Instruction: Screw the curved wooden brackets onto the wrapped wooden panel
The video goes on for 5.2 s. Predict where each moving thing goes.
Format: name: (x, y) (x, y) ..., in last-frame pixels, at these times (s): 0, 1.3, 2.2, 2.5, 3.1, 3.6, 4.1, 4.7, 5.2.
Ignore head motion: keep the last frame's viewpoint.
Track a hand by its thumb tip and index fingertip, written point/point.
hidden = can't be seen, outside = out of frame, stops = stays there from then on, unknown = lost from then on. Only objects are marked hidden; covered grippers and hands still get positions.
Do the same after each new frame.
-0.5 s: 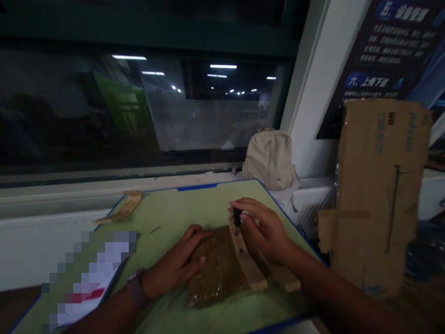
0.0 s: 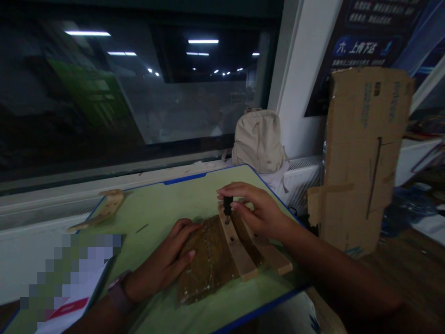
small black screwdriver: (227, 204) (236, 197) (232, 200) (226, 205) (230, 207) (232, 198) (231, 200) (223, 208) (224, 206)
right hand: (232, 204)/(221, 198) (229, 198)/(228, 189) (231, 204)/(226, 192) (231, 209)/(220, 197) (232, 211)/(225, 197) (231, 202)/(231, 191) (235, 198)/(228, 193) (229, 206)/(221, 201) (226, 211)/(224, 201)

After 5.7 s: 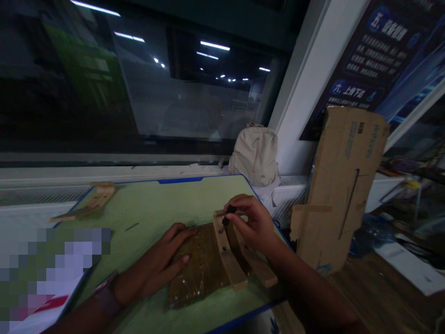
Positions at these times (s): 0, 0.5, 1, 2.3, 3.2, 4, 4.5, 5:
right hand: (228, 215)/(228, 209) (228, 214)/(231, 209) (226, 217)/(226, 208) (228, 221)/(214, 207) (222, 225)/(218, 211) (227, 216)/(227, 208) stops

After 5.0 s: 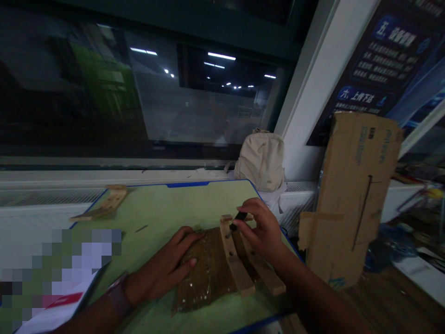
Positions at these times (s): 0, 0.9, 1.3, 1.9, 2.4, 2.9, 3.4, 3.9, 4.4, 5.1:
small black screwdriver: (238, 219) (237, 222) (232, 223) (238, 222) (239, 224) (240, 223) (238, 221) (240, 222) (239, 223) (231, 227)
right hand: (234, 221)/(235, 213) (234, 226)/(234, 217) (236, 224)/(229, 216) (231, 228)/(234, 219) (231, 230)/(235, 224) (232, 230)/(234, 222) (233, 225)/(232, 218) (230, 230)/(234, 220) (230, 232)/(233, 220) (236, 231)/(229, 222)

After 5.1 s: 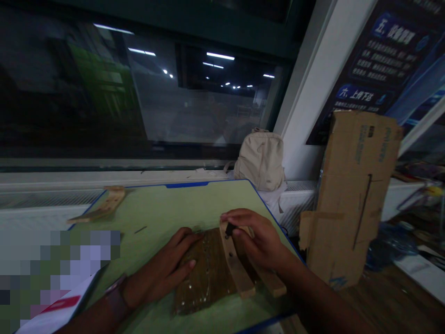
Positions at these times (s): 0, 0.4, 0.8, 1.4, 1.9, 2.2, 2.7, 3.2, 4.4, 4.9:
small black screwdriver: (230, 228) (235, 221) (237, 225) (235, 228) (236, 228) (237, 220) (233, 223) (232, 225) (235, 230) (236, 216)
right hand: (235, 231)/(227, 223) (235, 225)/(234, 218) (231, 232)/(231, 222) (235, 233)/(225, 215) (231, 235)/(228, 222) (234, 224)/(230, 216) (239, 224)/(231, 218) (238, 225)/(231, 220) (232, 238)/(222, 224) (234, 223)/(230, 209)

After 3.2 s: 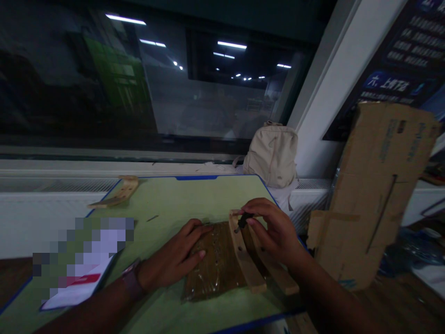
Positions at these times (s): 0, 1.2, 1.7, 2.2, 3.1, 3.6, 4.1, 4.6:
small black screwdriver: (244, 220) (246, 225) (248, 211) stops
right hand: (249, 221)/(243, 215) (242, 233)/(234, 218) (245, 218)/(242, 203) (248, 213)/(246, 202) (246, 213)/(246, 201) (246, 215)/(247, 205) (248, 215)/(244, 200) (250, 214)/(245, 202)

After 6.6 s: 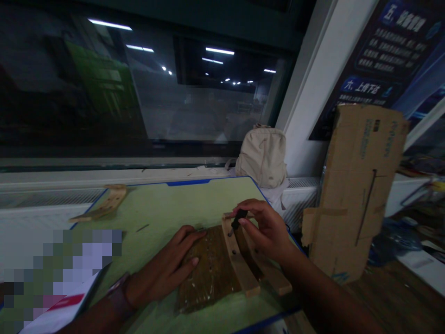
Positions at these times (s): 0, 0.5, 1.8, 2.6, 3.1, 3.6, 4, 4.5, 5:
small black screwdriver: (239, 217) (242, 217) (235, 221) (238, 220) (237, 220) (237, 221) (235, 222) stops
right hand: (241, 220)/(237, 209) (239, 220)/(237, 209) (240, 222)/(233, 213) (239, 223)/(234, 211) (239, 223)/(231, 211) (240, 223)/(232, 210) (239, 227)/(230, 210) (237, 231)/(228, 215) (235, 237)/(228, 214)

